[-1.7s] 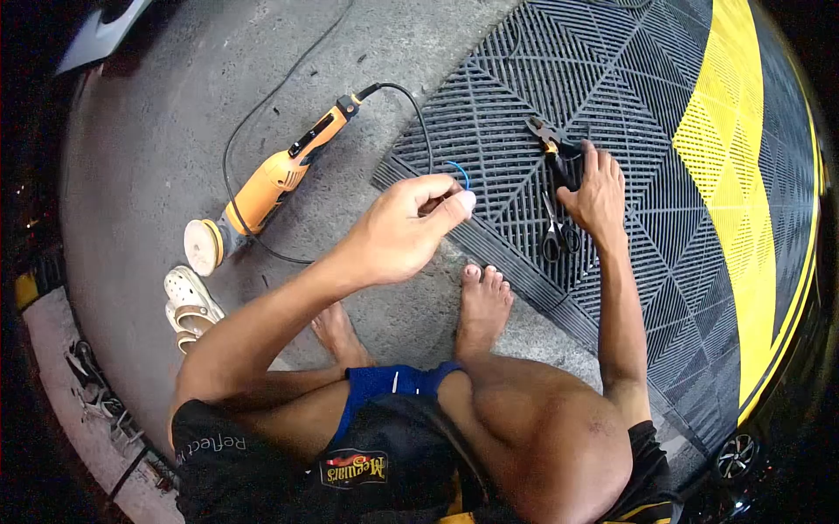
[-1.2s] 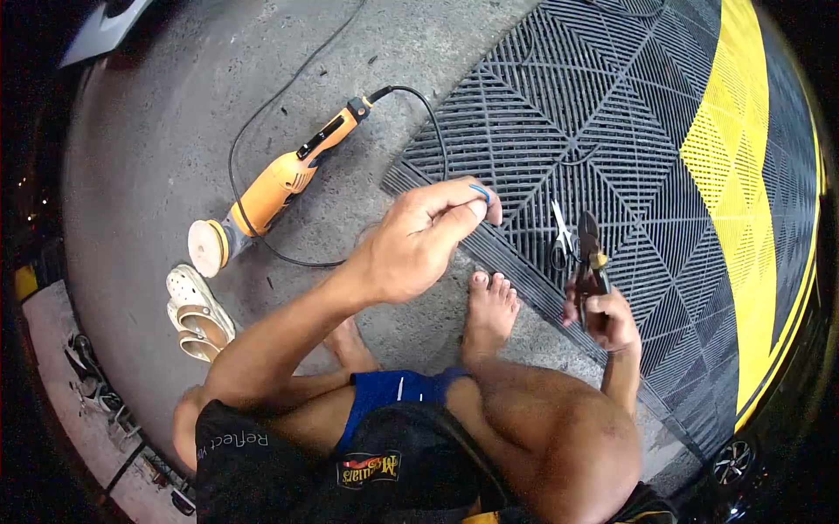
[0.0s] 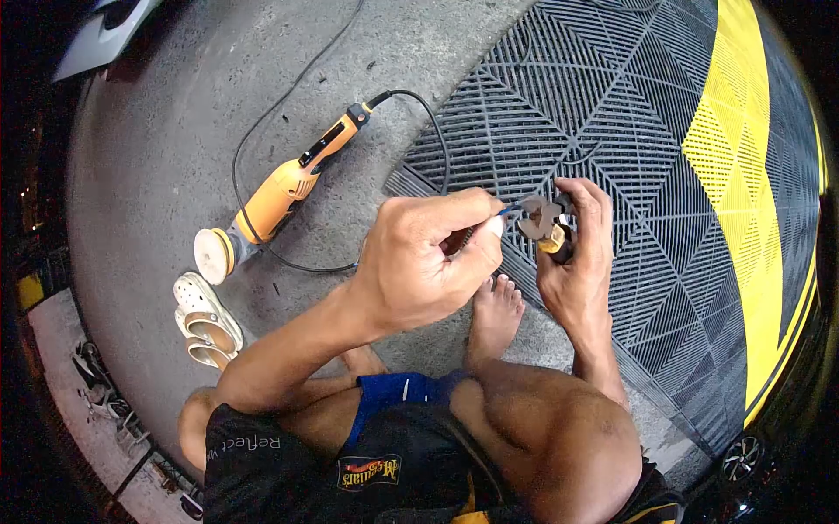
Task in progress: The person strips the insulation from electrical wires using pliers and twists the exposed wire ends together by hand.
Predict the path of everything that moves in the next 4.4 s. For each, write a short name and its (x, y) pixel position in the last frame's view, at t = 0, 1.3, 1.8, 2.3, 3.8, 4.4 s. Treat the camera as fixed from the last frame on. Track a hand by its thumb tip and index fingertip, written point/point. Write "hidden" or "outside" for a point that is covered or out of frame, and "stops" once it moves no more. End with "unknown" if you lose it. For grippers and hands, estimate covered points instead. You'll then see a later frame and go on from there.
black power cord with blue wire end: (503, 211) (506, 205) (509, 207) (514, 217) (540, 253) (546, 256)
left hand: (482, 223)/(490, 221) (487, 210)/(487, 204) (494, 212)/(492, 204) (502, 222)/(505, 215) (520, 253)/(522, 254) (534, 253)/(531, 245)
right hand: (548, 245)/(561, 183) (538, 238)/(544, 197) (544, 231)/(546, 199) (550, 231)/(566, 200) (535, 233)/(556, 186) (539, 235)/(562, 195)

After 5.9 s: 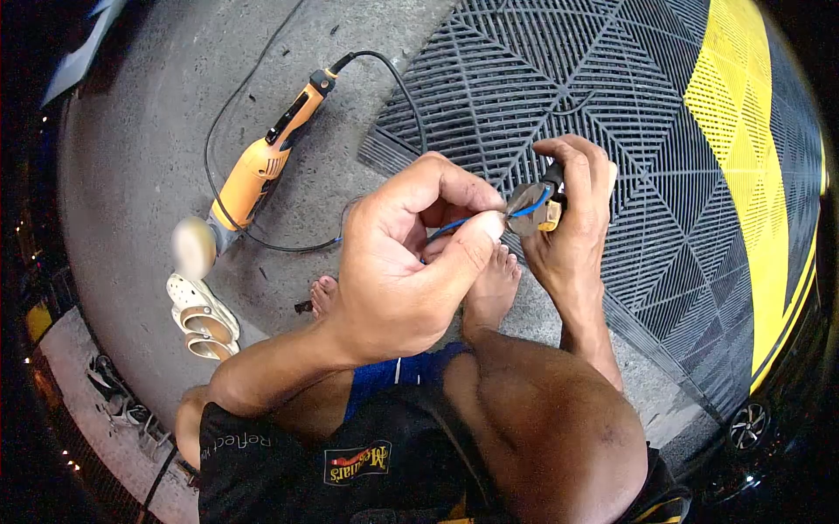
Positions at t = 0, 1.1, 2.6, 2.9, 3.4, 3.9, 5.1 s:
cutting pliers with black and yellow handles: (543, 207) (538, 206) (521, 226) (522, 229) (529, 223) (528, 182) (521, 208)
black power cord with blue wire end: (513, 214) (519, 220) (502, 182) (509, 189) (516, 199) (505, 155) (518, 208)
left hand: (491, 225)/(494, 210) (498, 229)/(500, 208) (482, 198)/(486, 191) (492, 208)/(498, 190) (501, 226)/(504, 200) (491, 151)/(483, 213) (522, 224)/(511, 270)
right hand: (524, 202)/(540, 146) (520, 203)/(539, 147) (474, 244)/(480, 234) (479, 248)/(476, 234) (487, 239)/(486, 229) (495, 185)/(510, 191) (504, 210)/(495, 228)

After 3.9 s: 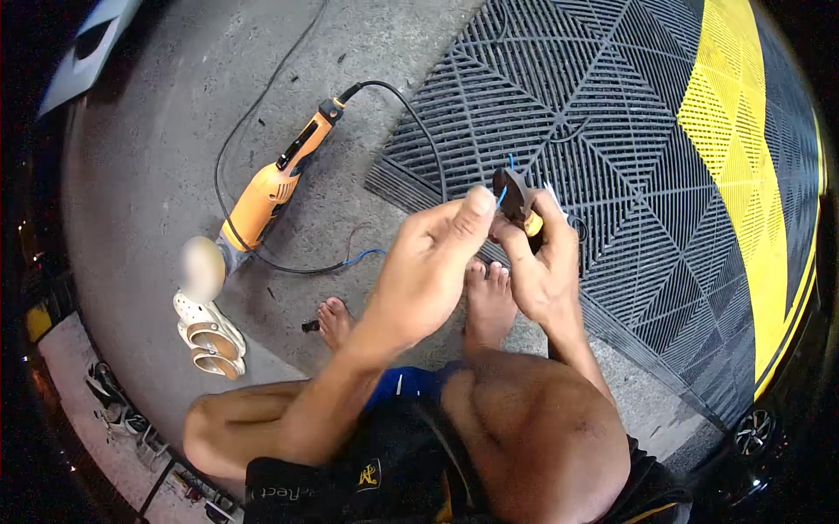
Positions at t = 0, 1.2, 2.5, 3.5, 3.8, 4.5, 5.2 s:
cutting pliers with black and yellow handles: (524, 214) (519, 236) (511, 223) (498, 249) (500, 254) (495, 256) (485, 257)
black power cord with blue wire end: (502, 195) (515, 238) (402, 217) (468, 262) (475, 268) (478, 280) (461, 270)
left hand: (490, 192)/(483, 246) (519, 252)/(509, 294) (406, 243)/(427, 245) (445, 280)/(452, 260) (454, 280)/(454, 267) (455, 279)/(450, 315) (429, 267)/(416, 296)
right hand: (494, 218)/(508, 222) (503, 238)/(495, 255) (486, 238)/(468, 198) (480, 242)/(483, 214) (464, 245)/(485, 217) (470, 230)/(475, 206) (468, 244)/(471, 221)

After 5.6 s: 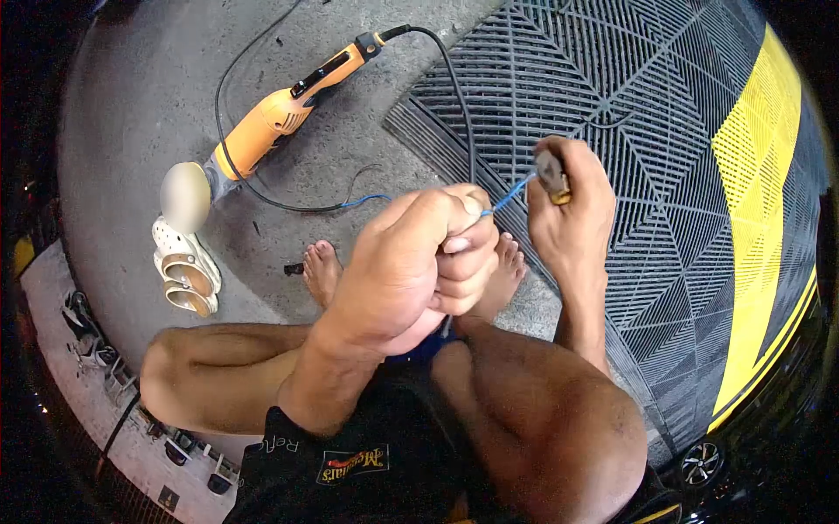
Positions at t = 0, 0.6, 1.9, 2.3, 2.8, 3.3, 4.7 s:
cutting pliers with black and yellow handles: (553, 178) (574, 145) (574, 145) (574, 145) (574, 145) (574, 145) (557, 147)
black power cord with blue wire end: (496, 208) (509, 187) (456, 274) (450, 278) (436, 298) (461, 224) (422, 131)
left hand: (468, 197)/(437, 250) (504, 190)/(472, 231) (387, 255)/(394, 257) (388, 271)/(408, 247) (366, 317)/(346, 316) (431, 271)/(419, 261) (364, 174)/(384, 140)
right hand: (541, 180)/(547, 153) (543, 226)/(535, 182) (466, 275)/(458, 280) (469, 287)/(445, 286) (443, 306)/(485, 314) (468, 230)/(473, 228) (567, 170)/(591, 124)

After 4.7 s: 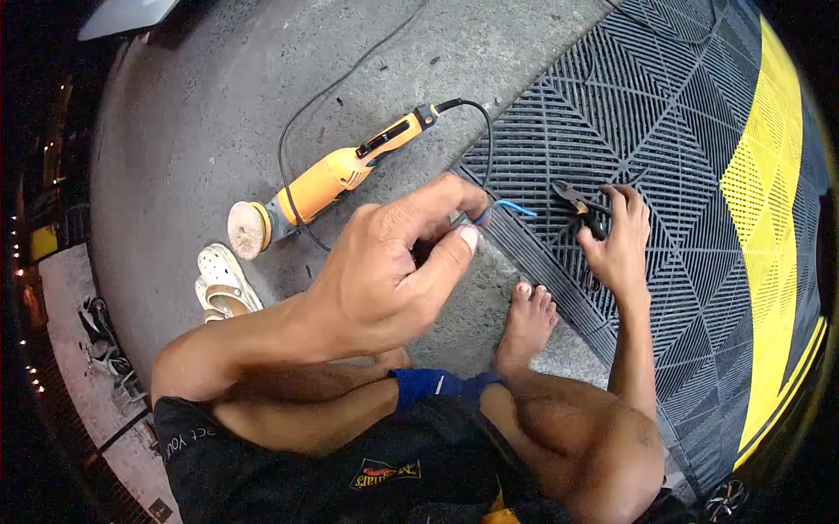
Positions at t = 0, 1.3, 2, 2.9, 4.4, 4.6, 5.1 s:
black power cord with blue wire end: (497, 204) (525, 257) (547, 277) (522, 252) (525, 240) (525, 247) (526, 236)
left hand: (458, 233)/(469, 209) (504, 268)/(498, 266) (526, 296)/(501, 309) (475, 264)/(498, 251) (481, 238)/(509, 229) (492, 241)/(515, 230) (498, 237)/(509, 221)
right hand: (592, 227)/(610, 187) (540, 276)/(551, 251) (536, 283)/(546, 278) (520, 273)/(524, 247) (537, 264)/(534, 240) (533, 278)/(527, 250) (527, 264)/(540, 243)

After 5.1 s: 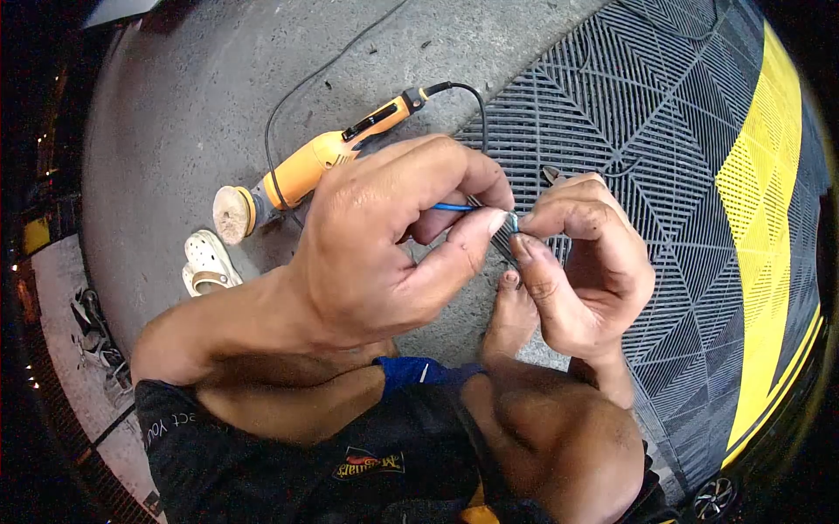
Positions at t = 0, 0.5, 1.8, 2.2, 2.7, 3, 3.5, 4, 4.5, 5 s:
cutting pliers with black and yellow handles: (553, 177) (553, 177) (553, 177) (572, 197) (594, 229) (611, 246) (599, 242) stops
black power cord with blue wire end: (510, 216) (524, 232) (512, 214) (485, 168) (552, 152) (572, 177) (587, 192) (595, 199) stops
left hand: (479, 217)/(490, 200) (489, 225)/(499, 218) (476, 224)/(496, 203) (469, 177)/(469, 177) (539, 169)/(542, 159) (553, 197)/(559, 176) (568, 214)/(577, 190) (570, 218)/(582, 188) (567, 218)/(581, 189) (558, 214)/(582, 186)
right hand: (510, 248)/(525, 224) (516, 236)/(541, 226) (539, 226)/(540, 210) (577, 231)/(600, 192) (577, 246)/(581, 226) (592, 255)/(591, 226) (585, 257)/(596, 209) (592, 255)/(610, 212) (593, 256)/(609, 216) (594, 259)/(605, 220)

